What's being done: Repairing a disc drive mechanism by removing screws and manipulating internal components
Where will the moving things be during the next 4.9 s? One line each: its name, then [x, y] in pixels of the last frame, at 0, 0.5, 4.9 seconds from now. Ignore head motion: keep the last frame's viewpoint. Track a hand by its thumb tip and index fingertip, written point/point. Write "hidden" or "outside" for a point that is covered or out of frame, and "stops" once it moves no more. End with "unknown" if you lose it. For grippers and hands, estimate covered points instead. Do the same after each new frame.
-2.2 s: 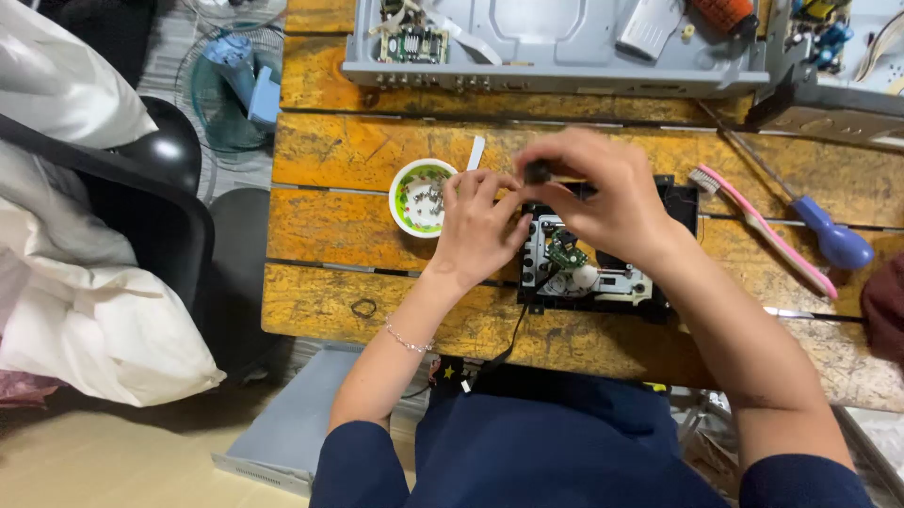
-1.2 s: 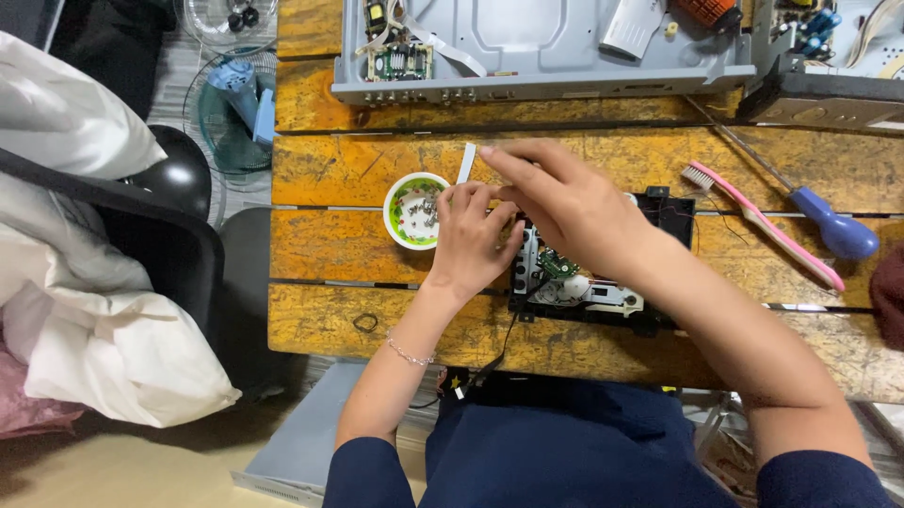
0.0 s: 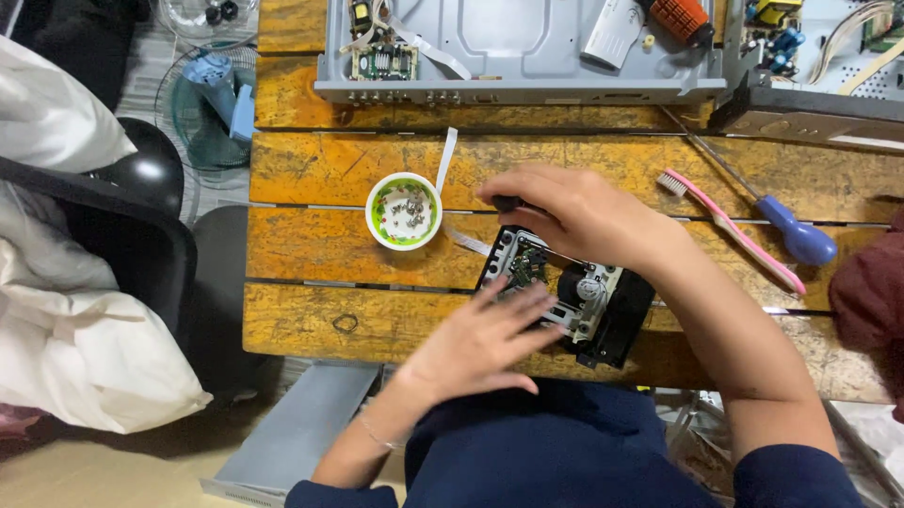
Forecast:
black-handled screwdriver: [506, 203] [510, 183] hidden
black disc drive mechanism: [565, 289] [583, 272] [587, 248]
left hand: [540, 394]/[565, 329] [584, 338]/[585, 306] [472, 264]/[484, 261]
right hand: [505, 216]/[479, 190] [489, 194]/[496, 159] unknown

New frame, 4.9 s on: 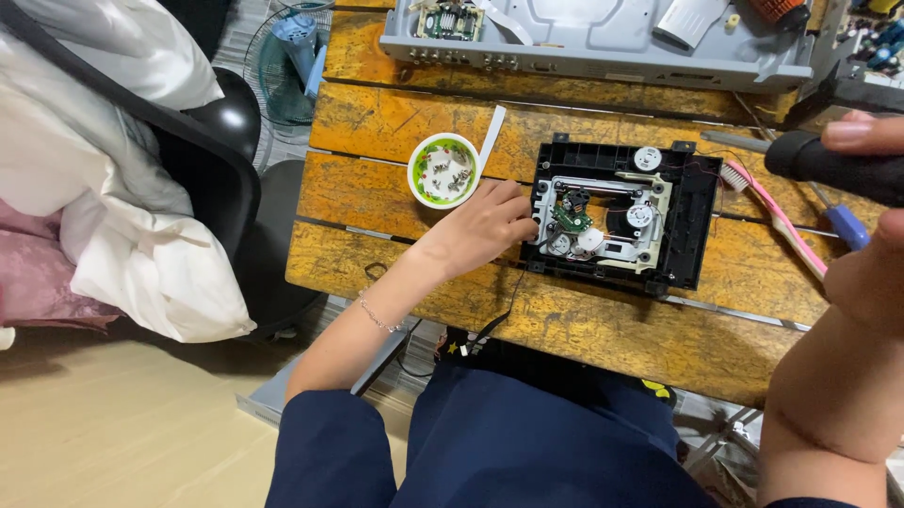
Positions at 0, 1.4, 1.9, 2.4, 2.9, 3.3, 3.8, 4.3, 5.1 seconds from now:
left hand: [510, 230]/[522, 228] [534, 244]/[525, 230] [535, 239]/[522, 244] [530, 238]/[526, 242] [529, 245]/[533, 234] [526, 241]/[529, 235] [524, 238]/[529, 238] [528, 238]/[526, 239] [533, 244]/[527, 244]

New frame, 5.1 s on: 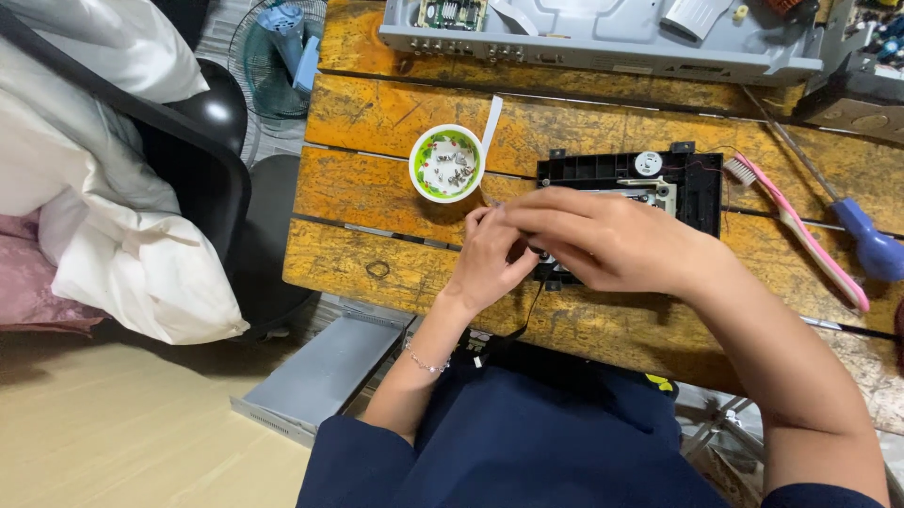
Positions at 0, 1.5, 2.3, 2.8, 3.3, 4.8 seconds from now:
right hand: [535, 241]/[502, 225] [516, 265]/[509, 262] [549, 261]/[492, 215] [526, 266]/[482, 220] [522, 251]/[531, 242] [524, 245]/[502, 217]

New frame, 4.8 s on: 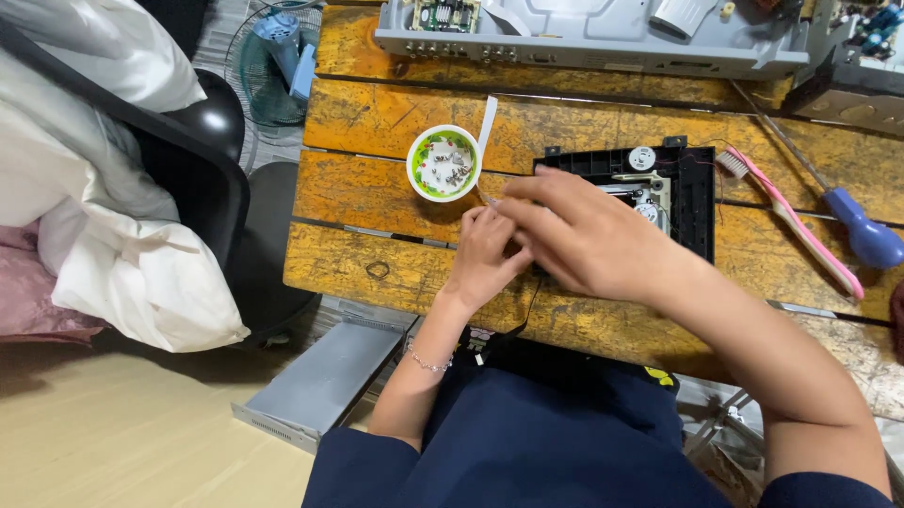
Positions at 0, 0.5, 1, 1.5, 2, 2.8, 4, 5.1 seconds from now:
left hand: [528, 242]/[519, 244] [525, 250]/[523, 237] [528, 248]/[522, 239] [531, 246]/[519, 246] [539, 245]/[522, 244] [535, 259]/[531, 236] [535, 258]/[537, 248] [543, 259]/[542, 245]
right hand: [520, 237]/[497, 210] [513, 249]/[526, 239] [513, 259]/[494, 249] [535, 238]/[499, 242] [526, 242]/[527, 232] [508, 259]/[524, 242] [542, 252]/[510, 243] [524, 275]/[516, 238]

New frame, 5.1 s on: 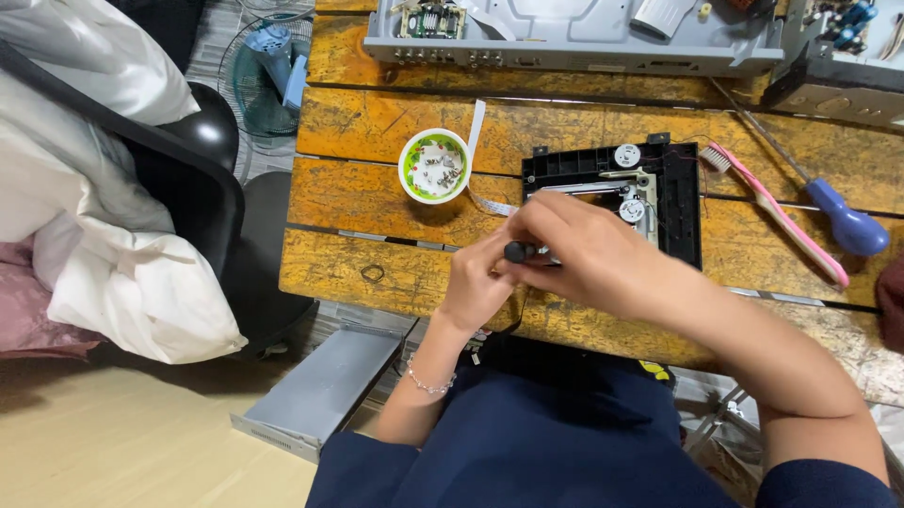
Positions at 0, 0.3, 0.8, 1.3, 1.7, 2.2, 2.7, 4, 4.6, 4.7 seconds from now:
black-handled screwdriver: [520, 253] [518, 253] [547, 225] [707, 186] [772, 190] [671, 174] [606, 170] [720, 130] [724, 136] [725, 135]
left hand: [534, 255]/[533, 241] [526, 261]/[530, 244] [533, 266]/[529, 247] [535, 258]/[533, 247] [533, 247]/[535, 248] [552, 301]/[513, 232] [565, 286]/[518, 232] [554, 283]/[539, 268] [564, 207]/[561, 193] [560, 205]/[556, 192]
right hand: [516, 269]/[506, 233] [524, 265]/[500, 247] [518, 236]/[540, 216] [661, 164]/[708, 169] [701, 174]/[761, 169] [661, 179]/[672, 139] [602, 184]/[598, 151] [717, 132]/[719, 96] [721, 140]/[723, 100] [721, 139]/[722, 103]

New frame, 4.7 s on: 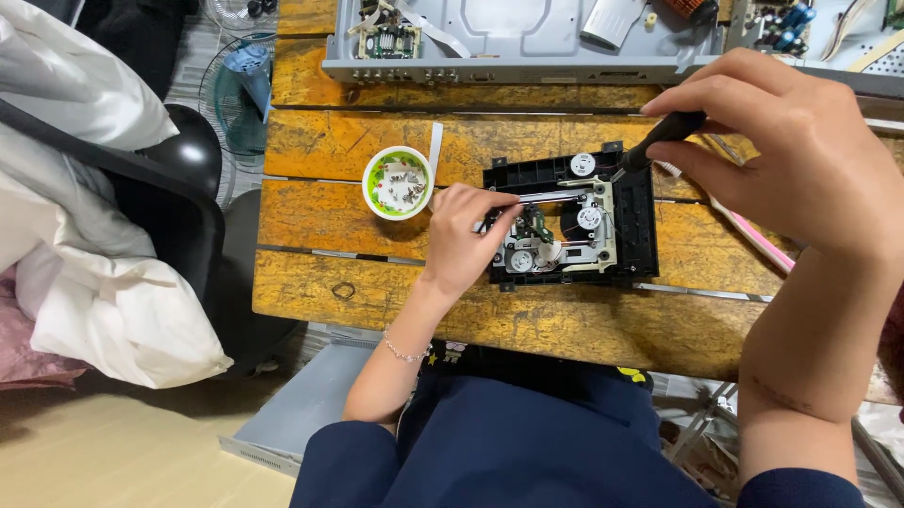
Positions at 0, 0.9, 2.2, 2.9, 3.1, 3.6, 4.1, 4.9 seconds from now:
black-handled screwdriver: [658, 141] [653, 147] [673, 139] [710, 132] [717, 128] [716, 125] [623, 145] [622, 151]
left hand: [520, 213]/[516, 200] [558, 281]/[545, 234] [501, 279]/[513, 271] [564, 284]/[563, 241] [565, 286]/[565, 238] [565, 286]/[563, 237] [563, 284]/[563, 235] [377, 192]/[376, 178]
right hand: [655, 145]/[652, 110] [649, 152]/[647, 115] [672, 143]/[668, 102] [702, 134]/[703, 96] [709, 131]/[712, 92] [721, 123]/[713, 85] [622, 153]/[610, 117] [627, 171]/[605, 152]

